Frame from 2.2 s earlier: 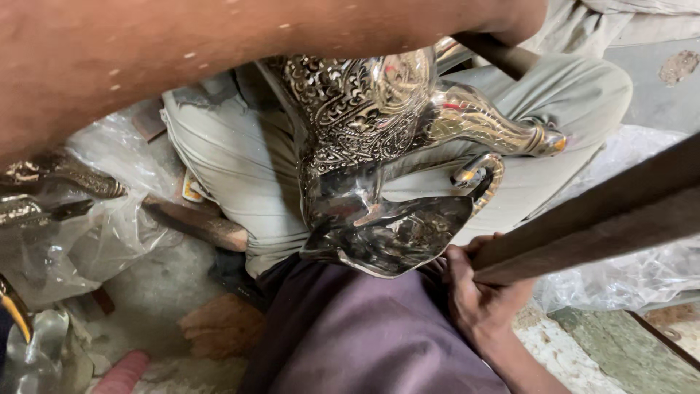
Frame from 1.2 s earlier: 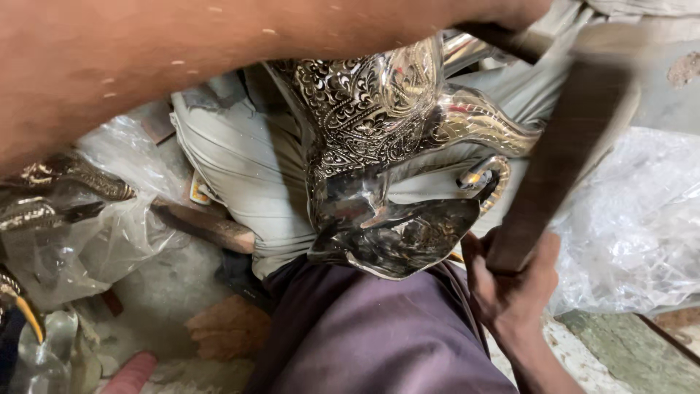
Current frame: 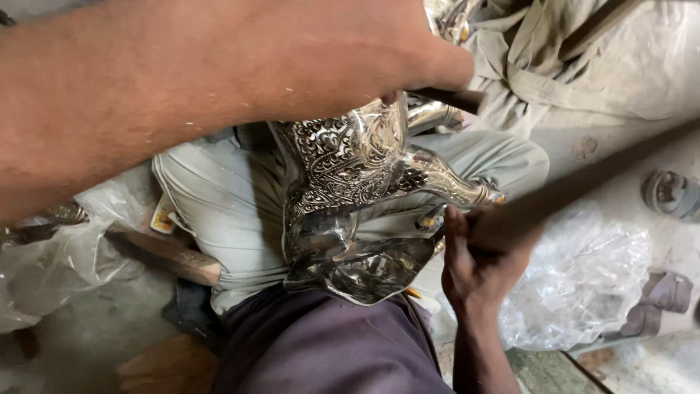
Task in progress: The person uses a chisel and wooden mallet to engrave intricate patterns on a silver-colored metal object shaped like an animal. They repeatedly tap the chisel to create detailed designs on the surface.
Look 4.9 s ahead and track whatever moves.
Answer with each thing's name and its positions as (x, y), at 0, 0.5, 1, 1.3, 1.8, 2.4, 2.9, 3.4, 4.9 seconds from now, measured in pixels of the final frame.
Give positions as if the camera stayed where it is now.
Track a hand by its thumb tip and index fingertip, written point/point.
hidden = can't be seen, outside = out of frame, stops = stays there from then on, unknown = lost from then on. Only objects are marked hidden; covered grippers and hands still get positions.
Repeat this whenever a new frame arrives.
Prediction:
wooden mallet stick: (580, 184) (568, 108) (586, 166) (553, 96) (515, 95) (504, 40) (474, 25) outside (617, 134)
small metal chisel: hidden hidden (421, 67) (430, 70) (404, 59) (392, 57) (392, 52) (390, 46) (167, 173)
right hand: (451, 213)/(493, 212) (449, 205)/(489, 199) (460, 228)/(518, 204) (455, 207)/(511, 180) (456, 192)/(506, 159) (455, 169)/(504, 140) (457, 150)/(513, 113) (473, 120)/(532, 84) (529, 181)/(527, 190)

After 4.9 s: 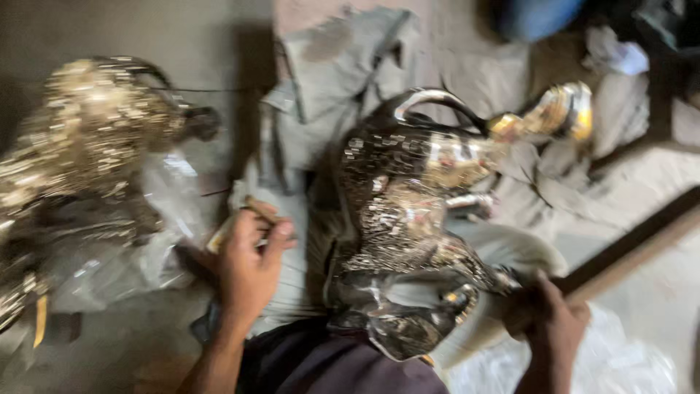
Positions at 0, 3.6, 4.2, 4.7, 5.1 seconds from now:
wooden mallet stick: (623, 250) (542, 270) (517, 277) (496, 283) (540, 269)
fully engraved golden elephant statue: (82, 148) (25, 170) (33, 160) (39, 151) (112, 123)
left hand: (288, 218)/(279, 209) outside unknown
right hand: (544, 275)/(543, 283) (538, 256)/(532, 275) (509, 264)/(504, 284) (491, 262)/(489, 282) (512, 266)/(522, 266)

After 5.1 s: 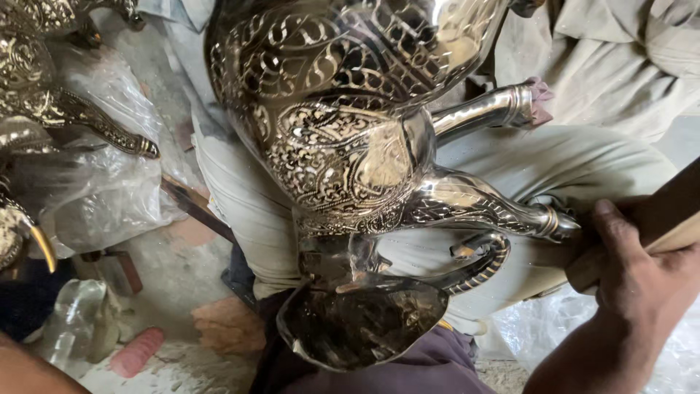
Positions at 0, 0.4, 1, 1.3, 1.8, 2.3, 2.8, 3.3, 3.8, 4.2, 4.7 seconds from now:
wooden mallet stick: (665, 219) outside outside hidden hidden outside (693, 47) outside (693, 88) outside (519, 81)
small metal chisel: hidden hidden (131, 150) (179, 96) (199, 95) (240, 78) (263, 65) (252, 82) (307, 79) (307, 83) (319, 114)
left hand: (42, 304)/(46, 305) (131, 259)/(128, 258) (193, 166)/(140, 125) (237, 147)/(152, 42) (249, 151)/(187, 66) (285, 129)/(216, 42) (292, 122)/(228, 54) (289, 122)/(216, 60) (302, 103)/(275, 58) (281, 99)/(266, 63) (263, 101)/(285, 66)
right hand: (606, 213)/(626, 211) (604, 214)/(617, 209) (618, 242)/(656, 239) (662, 280)/outside unknown

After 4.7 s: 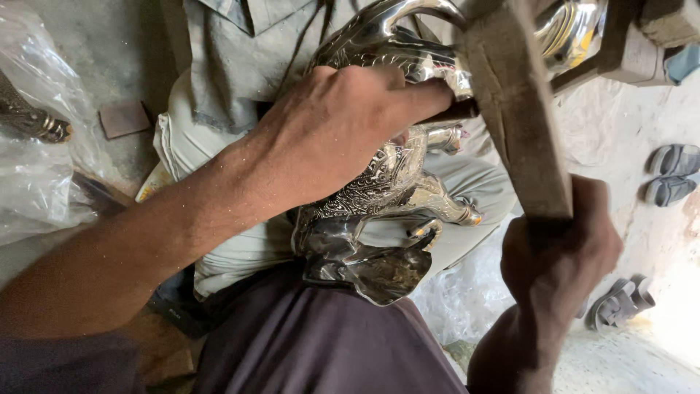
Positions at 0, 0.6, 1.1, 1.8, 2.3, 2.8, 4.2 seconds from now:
wooden mallet stick: (520, 115) (512, 124) (635, 175) (643, 166) (643, 74) (576, 60) (461, 35)
small metal chisel: (451, 113) (444, 127) (442, 143) (357, 41) (416, 82) (424, 92) (388, 83)
left hand: (387, 98)/(442, 83) (398, 121)/(435, 108) (399, 132)/(440, 122) (381, 81)/(378, 40) (412, 121)/(432, 57) (417, 126)/(433, 76) (400, 106)/(388, 65)
right hand: (527, 209)/(558, 188) (514, 212)/(540, 198) (496, 213)/(532, 203) (495, 230)/(534, 214) (542, 211)/(600, 175) (577, 188)/(628, 141) (619, 111)/(623, 72)

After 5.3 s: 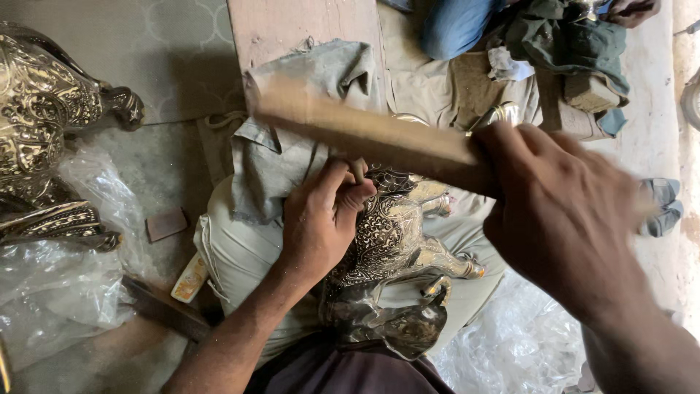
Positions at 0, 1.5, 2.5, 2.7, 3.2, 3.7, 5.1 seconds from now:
wooden mallet stick: (399, 142) (422, 174) (431, 113) (379, 140) (497, 132) (527, 142) (496, 67)
small metal chisel: (358, 173) hidden (365, 191) (368, 188) (387, 190) (379, 186) (332, 107)
left hand: (376, 183)/(362, 171) (345, 193)/(340, 183) (387, 208)/(373, 189) (388, 207)/(369, 194) (384, 204)/(391, 175) (387, 207)/(388, 176) (350, 123)/(327, 96)
right hand: (496, 155)/(496, 143) (523, 211)/(527, 190) (538, 204)/(541, 179) (534, 186)/(530, 176) (536, 202)/(550, 188) (543, 210)/(558, 199) (512, 160)/(534, 112)

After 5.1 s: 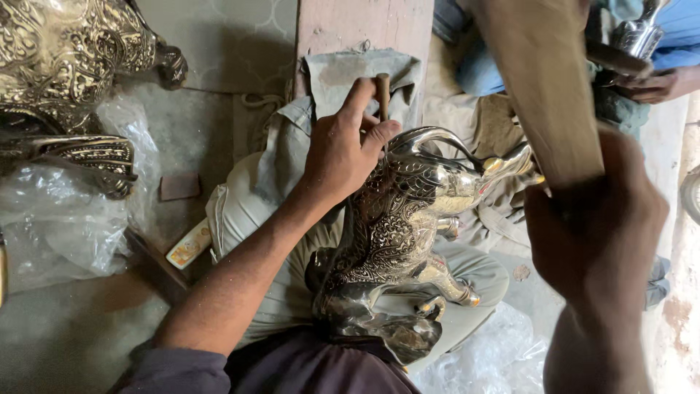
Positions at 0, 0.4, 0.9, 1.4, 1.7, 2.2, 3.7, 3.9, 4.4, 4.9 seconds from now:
wooden mallet stick: (547, 93) (455, 48) (457, 19) (463, 80) (465, 58) (446, 23) (435, 63) (436, 63) (426, 35) (404, 22)
small metal chisel: (384, 102) (394, 102) (396, 101) (401, 112) (400, 109) (396, 111) (382, 117) (380, 118) stops
left hand: (397, 120)/(381, 92) (410, 122)/(395, 93) (410, 126)/(399, 96) (412, 128)/(400, 102) (412, 130)/(404, 105) (411, 134)/(398, 106) (397, 136)/(387, 120) (397, 134)/(385, 116) (391, 135)/(380, 119) (388, 136)/(381, 121)
right hand: (542, 178)/(572, 138) (537, 108)/(535, 75) (538, 102)/(536, 67) (530, 91)/(532, 74) (531, 86)/(529, 57) (524, 75)/(520, 34) (503, 32)/(491, 18) (503, 54)/(505, 52) (497, 43)/(483, 30) (487, 53)/(477, 54)

